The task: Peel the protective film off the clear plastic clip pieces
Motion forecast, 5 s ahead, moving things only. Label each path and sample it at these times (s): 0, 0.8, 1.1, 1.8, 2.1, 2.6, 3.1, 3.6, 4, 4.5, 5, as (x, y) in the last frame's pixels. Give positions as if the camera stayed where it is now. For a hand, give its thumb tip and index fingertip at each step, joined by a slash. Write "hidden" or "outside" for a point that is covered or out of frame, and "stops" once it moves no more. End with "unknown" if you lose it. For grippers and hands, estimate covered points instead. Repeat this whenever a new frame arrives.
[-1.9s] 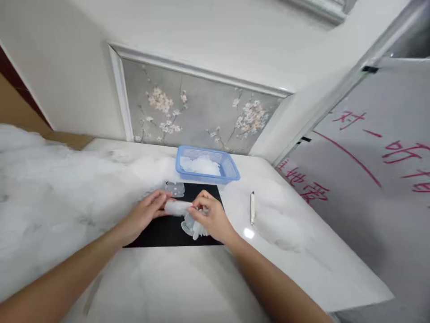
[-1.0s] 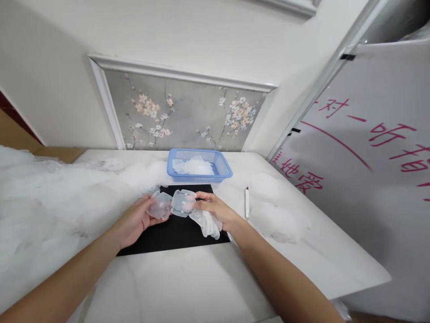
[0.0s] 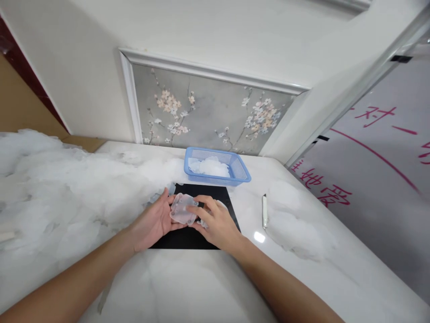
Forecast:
bunch of clear plastic clip pieces: (214, 214) (226, 189) (206, 166) hidden hidden hidden hidden hidden hidden hidden hidden
clear plastic clip piece: (183, 209) (202, 174) hidden hidden hidden hidden hidden hidden hidden hidden hidden
small stack of clear clip pieces: hidden (151, 200) (152, 217) (152, 217) (152, 225) (167, 219) (175, 218) (176, 221) (177, 221) (180, 221) (184, 223)
thick stack of clear clip pieces: hidden hidden hidden (171, 166) (185, 204) (193, 196) stops
clear plastic clip piece: hidden hidden hidden hidden hidden (206, 214) (208, 215) (211, 216) (210, 215) (212, 213) (215, 219)
left hand: (169, 186)/(191, 197) (135, 213)/(145, 208) (163, 201)/(159, 205) (159, 207)/(163, 201) (160, 218)/(165, 205) (177, 210)/(173, 212) (180, 203)/(179, 208) (180, 215)/(182, 203) (178, 216)/(182, 203) (177, 223)/(187, 205) (184, 220)/(187, 202)
right hand: (192, 220)/(187, 209) (206, 169)/(210, 177) (200, 149)/(205, 149) (167, 187)/(165, 180) (199, 212)/(184, 187) (211, 205)/(213, 204) (220, 193)/(209, 203) (220, 194)/(209, 203) (217, 204)/(210, 195) (215, 207)/(217, 214) (224, 191)/(210, 203)

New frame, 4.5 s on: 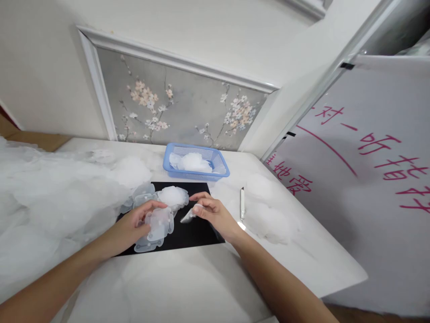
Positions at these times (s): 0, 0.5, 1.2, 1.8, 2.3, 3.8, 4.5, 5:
small stack of clear clip pieces: (157, 225) (161, 227) (164, 232) hidden hidden hidden hidden hidden
bunch of clear plastic clip pieces: hidden hidden (182, 208) (198, 205) (197, 207) (194, 214) (186, 233) (211, 225)
clear plastic clip piece: hidden hidden hidden (165, 231) (164, 228) (163, 221) (166, 226) (186, 222)
left hand: (154, 227)/(165, 208) (161, 224)/(166, 204) (156, 233)/(170, 204) (163, 228)/(167, 202) (152, 231)/(166, 202) (160, 209)/(167, 213) (158, 204)/(172, 212) (166, 208)/(160, 215)
right hand: (193, 207)/(195, 214) (203, 189)/(189, 203) (188, 235)/(169, 208) (201, 195)/(201, 187) (197, 200)/(190, 203) (191, 209)/(197, 193) (178, 236)/(167, 229) (194, 215)/(188, 212)

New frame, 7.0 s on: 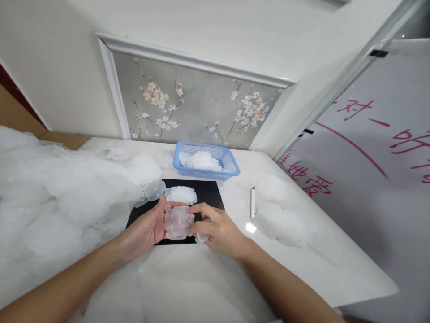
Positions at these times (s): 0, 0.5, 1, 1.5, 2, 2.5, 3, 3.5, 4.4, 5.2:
bunch of clear plastic clip pieces: (202, 235) (202, 238) (223, 217) (216, 215) (217, 226) (212, 228) (221, 227) (225, 226) (211, 217) (222, 228)
clear plastic clip piece: hidden hidden hidden (183, 190) (184, 212) (184, 217) (197, 216) (196, 216) hidden hidden
clear plastic clip piece: hidden hidden hidden hidden hidden hidden hidden (180, 182) (180, 213) (192, 215)
left hand: (165, 196)/(186, 205) (159, 193)/(186, 205) (188, 195)/(185, 188) (187, 185)/(188, 181) (178, 199)/(183, 195) (170, 192)/(184, 196) (176, 196)/(180, 195) (177, 183)/(176, 186) (164, 224)/(178, 192) (172, 208)/(171, 208)
right hand: (198, 226)/(191, 234) (200, 228)/(192, 237) (208, 196)/(218, 202) (206, 199)/(206, 189) (203, 214)/(197, 204) (200, 220)/(190, 212) (202, 208)/(201, 206) (206, 210)/(198, 203) (203, 218)/(193, 201) (204, 213)/(200, 206)

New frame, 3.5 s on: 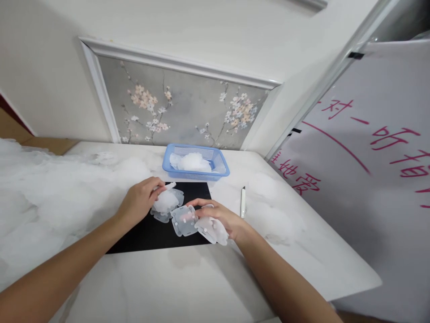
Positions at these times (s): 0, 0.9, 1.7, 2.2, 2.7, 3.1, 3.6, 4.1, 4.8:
bunch of clear plastic clip pieces: (212, 230) (199, 221) (209, 232) (199, 233) (200, 229) (195, 231) (192, 232) (188, 238) (209, 234)
clear plastic clip piece: (168, 187) (167, 218) (180, 219) hidden hidden hidden hidden hidden hidden
clear plastic clip piece: hidden hidden hidden (162, 208) (166, 220) (169, 222) (171, 223) (169, 222) (180, 217)
left hand: (165, 188)/(165, 191) (150, 231)/(166, 197) (161, 213)/(160, 213) (164, 218)/(163, 209) (167, 220)/(168, 214) (150, 237)/(168, 205) (149, 244)/(171, 205) (154, 239)/(172, 205) (165, 212)/(157, 217)
right hand: (194, 214)/(187, 207) (191, 222)/(182, 205) (192, 217)/(189, 210) (188, 214)/(189, 220) (190, 218)/(192, 211) (186, 231)/(178, 213) (180, 240)/(173, 219) (179, 232)/(181, 231) (191, 215)/(193, 211)

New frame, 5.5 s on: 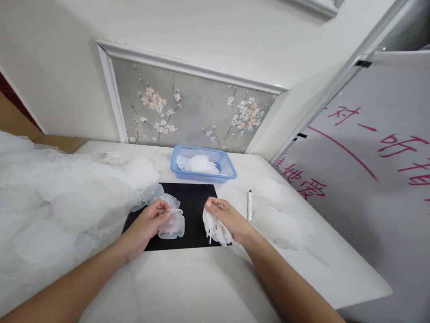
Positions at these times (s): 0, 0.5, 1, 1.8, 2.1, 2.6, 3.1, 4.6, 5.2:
bunch of clear plastic clip pieces: (216, 226) (204, 230) (200, 230) (219, 231) (207, 186) (188, 162) (198, 162) stops
clear plastic clip piece: (171, 223) (176, 221) (177, 222) (191, 217) (192, 182) hidden hidden hidden hidden
clear plastic clip piece: hidden hidden hidden (168, 207) (166, 209) (163, 212) (183, 212) (198, 207) (196, 207)
left hand: (175, 209)/(169, 212) (161, 195)/(178, 203) (163, 195)/(179, 203) (162, 218)/(176, 208) (169, 212)/(173, 216) (143, 210)/(158, 193) (159, 217)/(169, 204) (161, 201)/(171, 200) (162, 201)/(172, 195)
right hand: (203, 205)/(210, 213) (197, 228)/(189, 208) (191, 232)/(185, 215) (201, 213)/(198, 209) (195, 168)/(201, 173) (185, 158)/(186, 164) (186, 207)/(191, 203) (203, 217)/(196, 193) (205, 191)/(198, 196)

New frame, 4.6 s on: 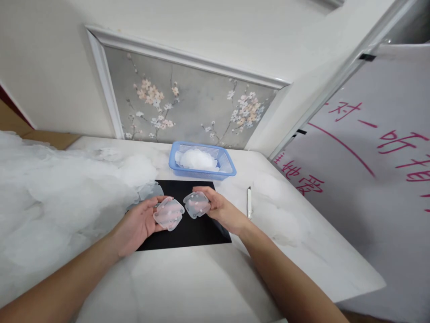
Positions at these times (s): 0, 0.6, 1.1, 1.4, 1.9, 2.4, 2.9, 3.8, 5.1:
clear plastic clip piece: (197, 205) (195, 204) (195, 205) (200, 201) (190, 215) (177, 229) (203, 217) (195, 217) (197, 214)
clear plastic clip piece: (169, 214) (168, 211) (165, 207) (167, 209) (159, 215) (158, 219) (181, 210) hidden hidden
clear plastic clip piece: (151, 192) (151, 192) (151, 192) (151, 192) (151, 192) (152, 195) (156, 203) (169, 219) hidden
left hand: (159, 199)/(169, 199) (159, 200)/(170, 193) (159, 221)/(171, 193) (172, 215)/(174, 194) (162, 201)/(161, 198) (147, 204)/(150, 202) (154, 193)/(150, 201) (160, 196)/(162, 198) (160, 197)/(156, 207)
right hand: (202, 215)/(195, 191) (204, 189)/(197, 193) (205, 186)/(196, 194) (203, 195)/(211, 195) (192, 213)/(197, 208) (173, 221)/(168, 223) (191, 201)/(198, 204) (180, 216)/(179, 217) (185, 208)/(190, 199)

